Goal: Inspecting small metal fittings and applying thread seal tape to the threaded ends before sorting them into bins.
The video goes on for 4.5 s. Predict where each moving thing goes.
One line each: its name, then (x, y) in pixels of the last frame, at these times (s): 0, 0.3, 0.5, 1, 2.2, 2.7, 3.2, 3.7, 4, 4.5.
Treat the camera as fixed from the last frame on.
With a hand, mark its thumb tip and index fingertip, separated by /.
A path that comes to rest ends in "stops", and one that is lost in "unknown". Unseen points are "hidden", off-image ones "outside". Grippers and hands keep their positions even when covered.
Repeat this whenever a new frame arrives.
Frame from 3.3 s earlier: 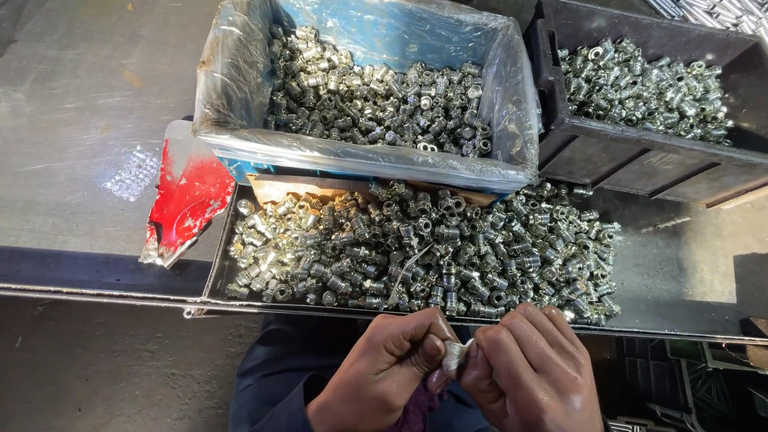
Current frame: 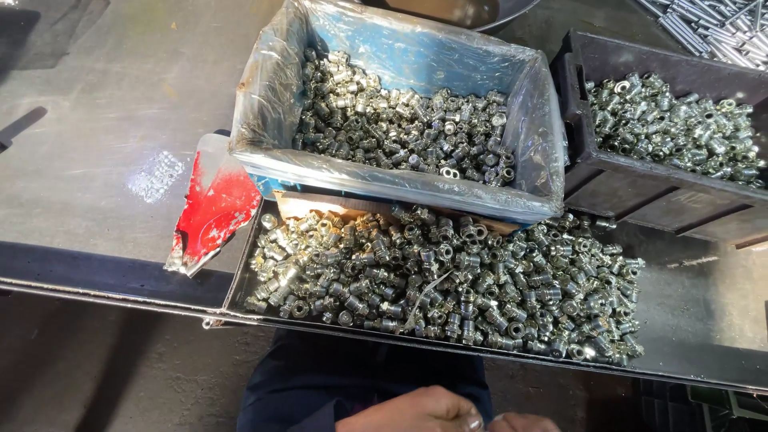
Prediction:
white tape strip: hidden (504, 404) (507, 399) (491, 371) (499, 405) (502, 398) (507, 396) (509, 422) outside (532, 422)
left hand: (476, 431)/outside (488, 392)/(493, 413) (484, 391)/(492, 410) (475, 363)/(480, 386) (487, 395)/(488, 423) (487, 382)/(493, 411) (492, 382)/(495, 411) (495, 415)/outside (490, 426)/outside outside

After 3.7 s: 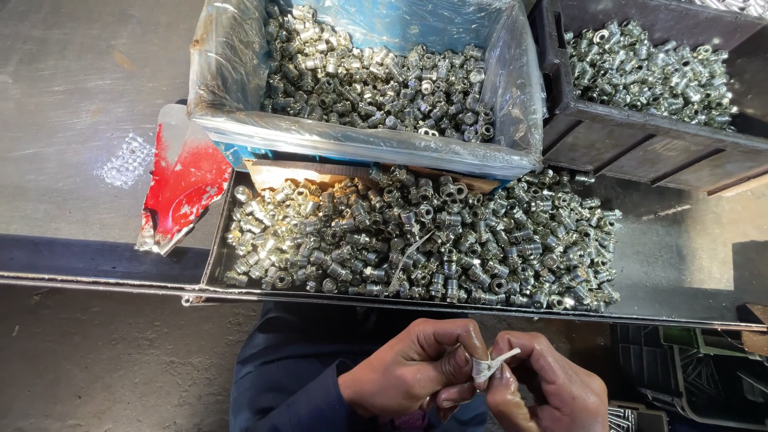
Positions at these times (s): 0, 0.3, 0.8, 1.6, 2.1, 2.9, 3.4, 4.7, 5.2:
white tape strip: (490, 366) (489, 377) (513, 366) (500, 333) (512, 329) (518, 356) (505, 364) (567, 385) (567, 407)
left hand: (475, 359)/(474, 381) (470, 369)/(475, 392) outside (483, 328)/(490, 359) (498, 348)/(504, 357) (500, 369)/(497, 387) (500, 367)/(495, 392) unknown
right hand: (496, 364)/(488, 367) (497, 369)/(487, 370) (531, 354)/(525, 350) (513, 343)/(514, 344) (517, 338)/(523, 344) (547, 372)/(547, 340) (513, 378)/(521, 390) (573, 383)/(565, 408) (569, 423)/(566, 375)

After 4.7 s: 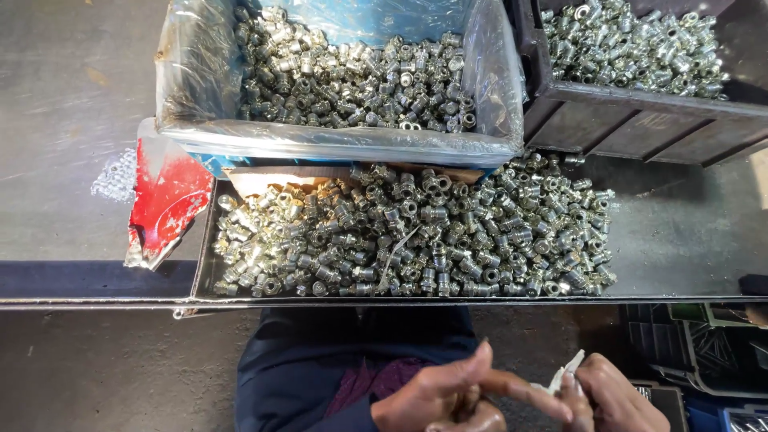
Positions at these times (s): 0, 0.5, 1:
white tape strip: (564, 373) (575, 392) hidden
right hand: (570, 371)/(564, 397) (578, 408)/(572, 359) (505, 395)/(514, 388)

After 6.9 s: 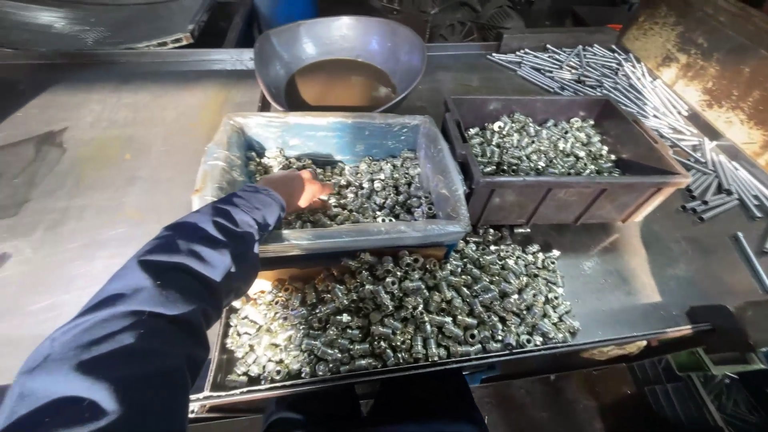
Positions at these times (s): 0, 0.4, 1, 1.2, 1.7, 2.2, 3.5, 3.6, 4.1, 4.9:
small threaded metal fitting: hidden hidden (354, 336) (345, 297) (376, 322) (376, 313) (338, 301) (318, 295) hidden hidden
small threaded metal fitting: hidden hidden (379, 327) (391, 297) (399, 317) (394, 310) (353, 305) (347, 296) hidden hidden
left hand: (326, 204)/(323, 196) (330, 189)/(337, 182) (366, 344)/(375, 334) (354, 304)/(358, 285) (384, 340)/(383, 298) (368, 325)/(373, 292) (330, 307)/(330, 288) (309, 292)/(305, 272) (342, 253)/(340, 235) (331, 245)/(338, 240)

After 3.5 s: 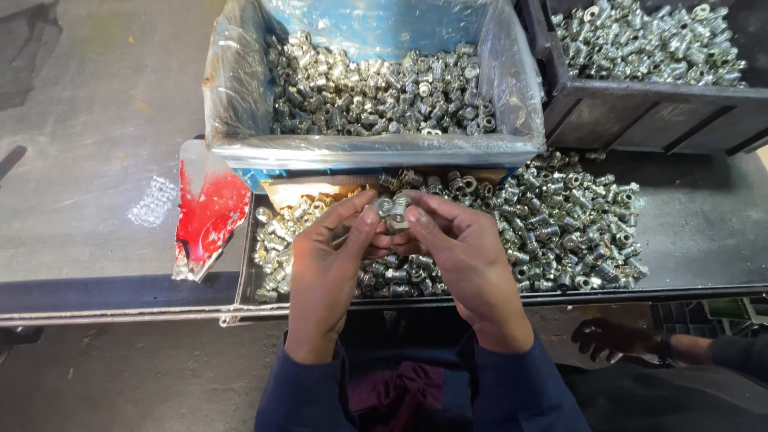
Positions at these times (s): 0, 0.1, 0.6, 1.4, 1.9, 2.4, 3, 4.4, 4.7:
small threaded metal fitting: (383, 209) (360, 200) hidden hidden hidden hidden hidden hidden hidden
small threaded metal fitting: hidden hidden hidden hidden (355, 123) (338, 103) (375, 155) (422, 209) (423, 211)
small threaded metal fitting: hidden hidden hidden (404, 129) (412, 110) (417, 26) (421, 169) (445, 207) (447, 209)
small threaded metal fitting: hidden hidden hidden hidden hidden (352, 115) (353, 177) (367, 232) (371, 231)
left hand: (375, 215)/(374, 194) (351, 196)/(345, 174) (380, 159)/(378, 140) (369, 149)/(377, 144) (383, 134)/(359, 147) (361, 79)/(387, 63) (391, 153)/(404, 143) (414, 220)/(416, 196) (418, 223)/(417, 200)
right hand: (408, 216)/(399, 197) (405, 198)/(398, 176) (388, 134)/(398, 122) (389, 155)/(391, 145) (397, 128)/(400, 112) (396, 38)/(405, 14) (412, 175)/(409, 154) (450, 222)/(450, 188) (448, 229)/(451, 200)

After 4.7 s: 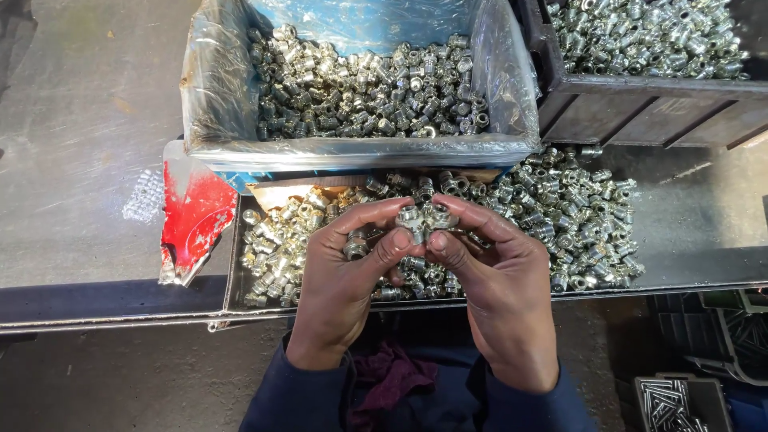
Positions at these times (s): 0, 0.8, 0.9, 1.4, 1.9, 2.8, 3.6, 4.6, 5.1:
small threaded metal fitting: (412, 222) (431, 224) (430, 223) (419, 225) (407, 226) (391, 214) (407, 216) (429, 234) (433, 232)
small threaded metal fitting: (437, 220) (452, 225) (451, 224) (441, 226) (430, 227) hidden hidden (452, 236) (454, 235)
small threaded metal fitting: (356, 245) (372, 247) (372, 246) (362, 250) (349, 250) hidden hidden (380, 259) (379, 256)
left hand: (406, 237)/(406, 210) (426, 236)/(423, 209) (428, 238)/(426, 209) (416, 241)/(416, 212) (398, 238)/(399, 215) (398, 230)/(409, 205) (412, 220)/(425, 208) (430, 247)/(432, 213) (429, 243)/(432, 210)
right hand: (437, 242)/(441, 209) (460, 242)/(455, 212) (453, 246)/(455, 211) (443, 250)/(444, 214) (437, 244)/(437, 211) (390, 233)/(388, 193) (413, 258)/(420, 220) (453, 255)/(454, 215) (453, 253)/(455, 217)

